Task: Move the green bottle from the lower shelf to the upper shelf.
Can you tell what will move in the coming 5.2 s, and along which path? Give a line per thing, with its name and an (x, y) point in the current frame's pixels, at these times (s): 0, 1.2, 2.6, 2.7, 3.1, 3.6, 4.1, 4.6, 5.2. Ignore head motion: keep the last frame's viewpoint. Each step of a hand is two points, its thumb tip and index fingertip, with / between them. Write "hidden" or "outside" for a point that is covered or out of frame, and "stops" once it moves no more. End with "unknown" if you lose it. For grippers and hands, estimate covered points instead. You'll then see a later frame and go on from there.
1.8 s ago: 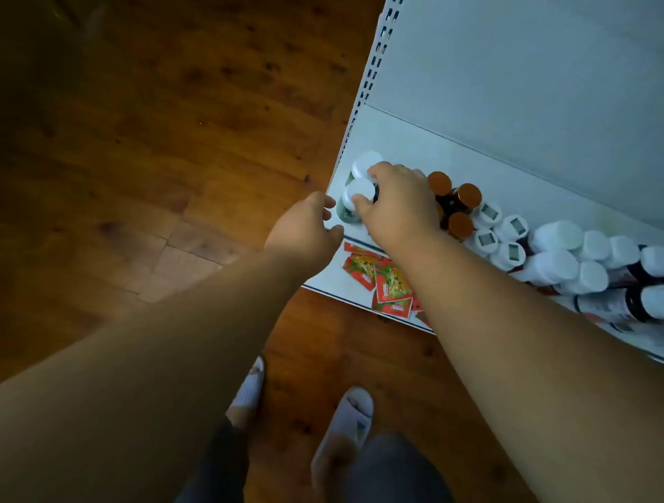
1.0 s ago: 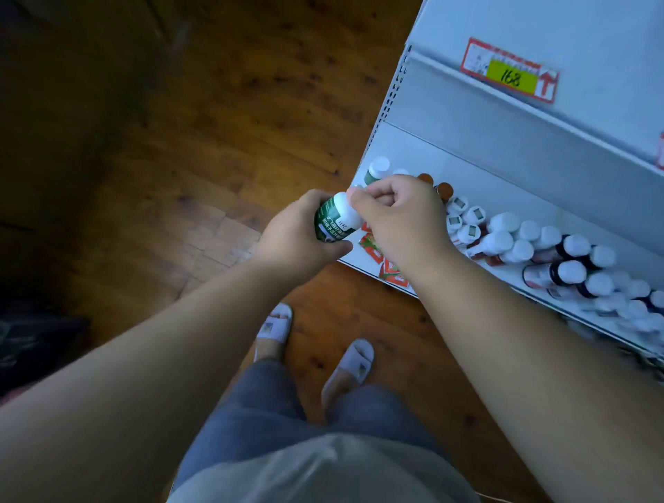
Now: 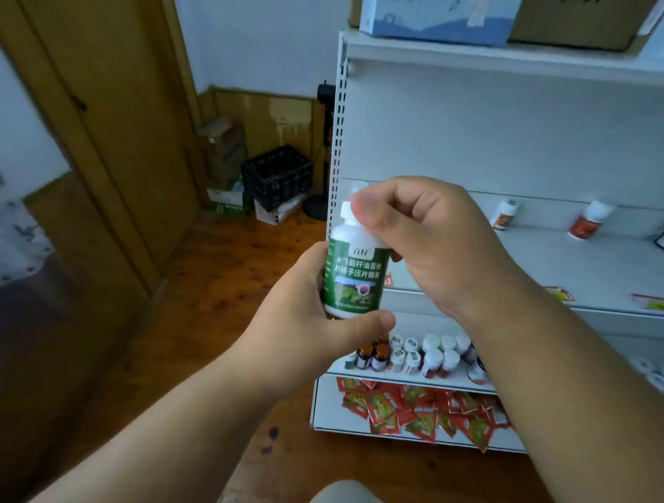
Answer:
white bottle with green label: (356, 264) (400, 220) (372, 205) (372, 203) (377, 199) stops
white bottle with green label: hidden (350, 353) (350, 353) (350, 353) (350, 353) (350, 353) (350, 353) (347, 355) (331, 360)
left hand: (400, 316)/(371, 260) (419, 233)/(396, 211) (366, 200)/(368, 176) (368, 197)/(371, 172) (373, 225)/(368, 200) (329, 313)/(327, 288) (335, 374)/(331, 356) (334, 376)/(328, 359) (332, 367)/(325, 356)
right hand: (350, 200)/(351, 220) (407, 215)/(414, 186) (375, 205)/(384, 185) (381, 204)/(388, 183) (380, 218)/(389, 197) (342, 303)/(345, 288) (344, 371)/(347, 359) (350, 353)/(350, 346) (337, 329)/(344, 344)

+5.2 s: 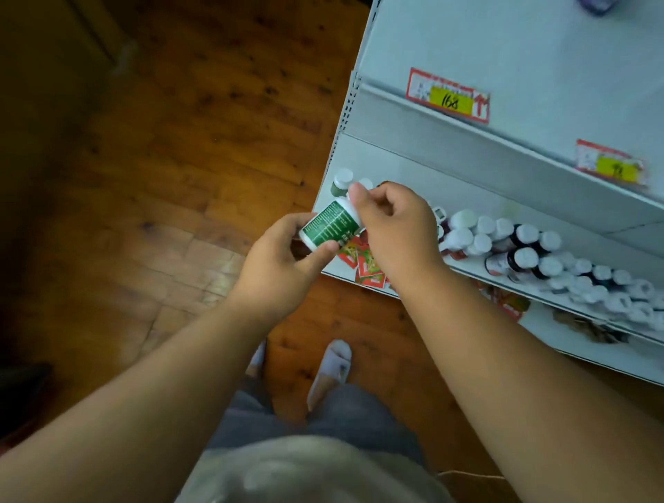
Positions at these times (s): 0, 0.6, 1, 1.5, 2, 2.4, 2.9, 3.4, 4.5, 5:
white bottle with green label: (332, 224) (379, 120) (498, 3) outside outside outside stops
white bottle with green label: (341, 183) (341, 183) (341, 183) (341, 183) (341, 183) (341, 183) (341, 183) (341, 183) (324, 185) (293, 209)
left hand: (332, 241)/(324, 220) (354, 127)/(369, 133) (517, 14)/outside outside outside outside (385, 74)/(385, 16) (324, 207)/(325, 184) (307, 185)/(313, 181) (258, 190)/(283, 209)
right hand: (355, 182)/(359, 208) outside/(444, 39) outside outside outside outside (427, 28)/outside (345, 209)/(354, 189) (328, 173)/(338, 164) (310, 172)/(322, 174)

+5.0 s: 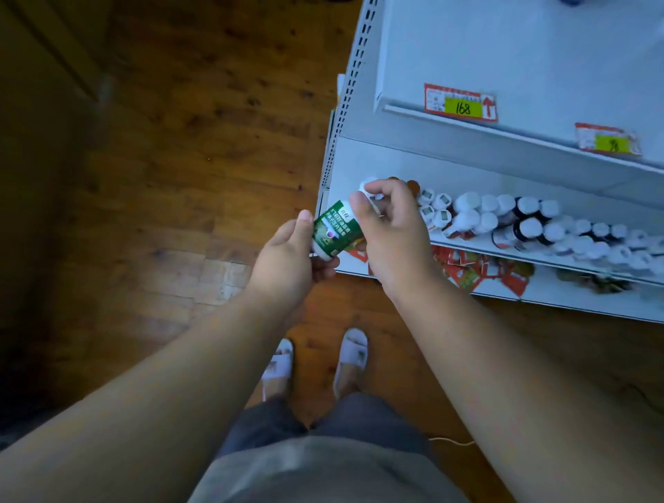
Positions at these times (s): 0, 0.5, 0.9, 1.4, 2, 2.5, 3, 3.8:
white bottle with green label: (340, 225) (565, 185) outside outside outside outside outside outside
left hand: (303, 213)/(327, 226) (535, 212)/(518, 201) (646, 170)/(638, 127) (540, 2)/outside outside outside (506, 57)/outside (387, 229)/(386, 207)
right hand: (353, 191)/(360, 190) (642, 127)/(625, 98) outside outside outside outside (545, 47)/outside (412, 234)/(417, 216)

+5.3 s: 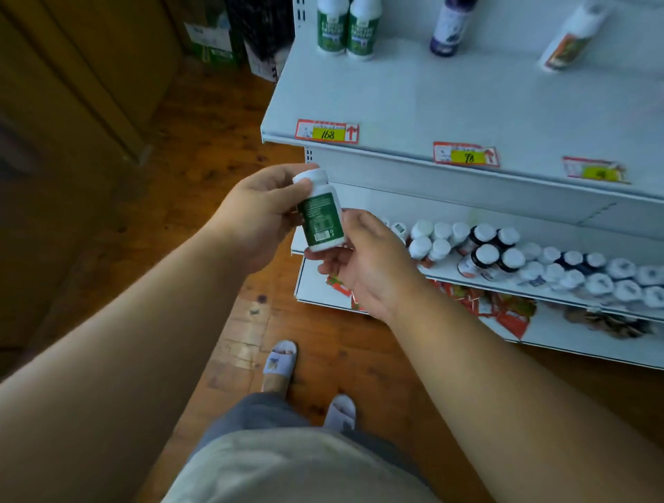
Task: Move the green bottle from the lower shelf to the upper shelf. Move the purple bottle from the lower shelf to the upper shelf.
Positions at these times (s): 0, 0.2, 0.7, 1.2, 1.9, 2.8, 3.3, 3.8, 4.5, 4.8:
white bottle with green label: (320, 211) (351, 186) (394, 113) (363, 44) (340, 38) (329, 37) stops
purple bottle with orange cap: (342, 234) (342, 234) (342, 234) (342, 234) (342, 234) (342, 234) (342, 234) (342, 234) (330, 243) (335, 266)
left hand: (306, 185)/(319, 178) (357, 147)/(350, 142) (388, 55)/(384, 52) (364, 18)/outside (334, 27)/(338, 7) (323, 95)/(325, 62) (343, 246)/(345, 223) (339, 252)/(331, 237) (327, 241)/(331, 241) (322, 252)/(342, 261)
right hand: (345, 213)/(325, 219) (371, 186)/(356, 192) (423, 113)/(395, 122) (346, 67)/(369, 45) (326, 53)/(343, 40) (334, 95)/(352, 66) (359, 240)/(367, 217) (357, 250)/(361, 236) (332, 227)/(333, 222) (344, 236)/(347, 233)

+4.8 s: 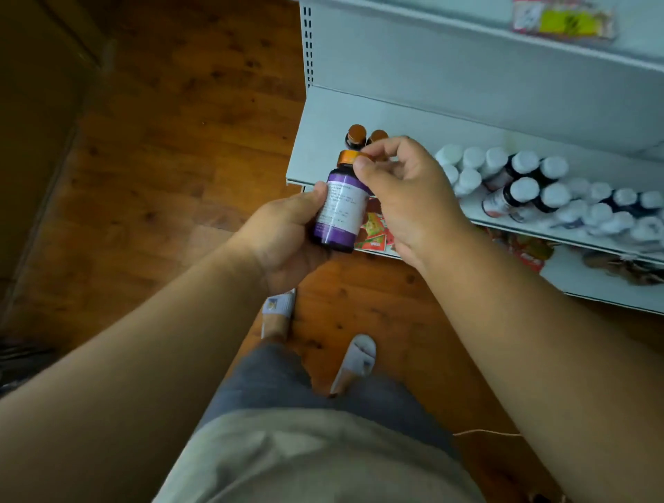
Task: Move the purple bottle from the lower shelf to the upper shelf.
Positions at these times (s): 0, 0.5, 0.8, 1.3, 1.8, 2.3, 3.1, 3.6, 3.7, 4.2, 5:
purple bottle with orange cap: (341, 202) outside outside outside outside outside outside stops
purple bottle with orange cap: (372, 165) (372, 165) (372, 165) (372, 165) (372, 165) (372, 165) (372, 165) (372, 165) (372, 165) (372, 165) (356, 171)
left hand: (324, 182)/(350, 195) (656, 89)/outside outside outside outside outside outside (379, 3)/outside (362, 59)/(370, 15) (357, 182)/(357, 164) (348, 190)/(339, 171)

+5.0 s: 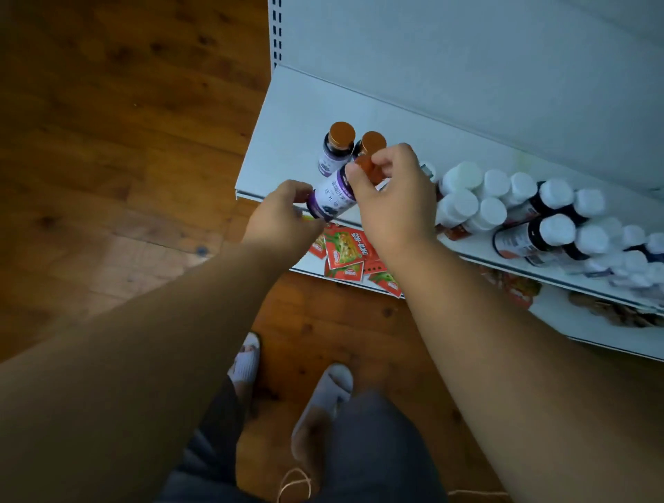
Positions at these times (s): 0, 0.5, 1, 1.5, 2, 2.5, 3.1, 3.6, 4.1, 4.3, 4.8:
purple bottle with orange cap: (336, 148) (336, 148) (336, 148) (336, 148) (336, 148) (336, 148) (336, 148) (336, 148) (331, 149) (327, 155) (262, 199)

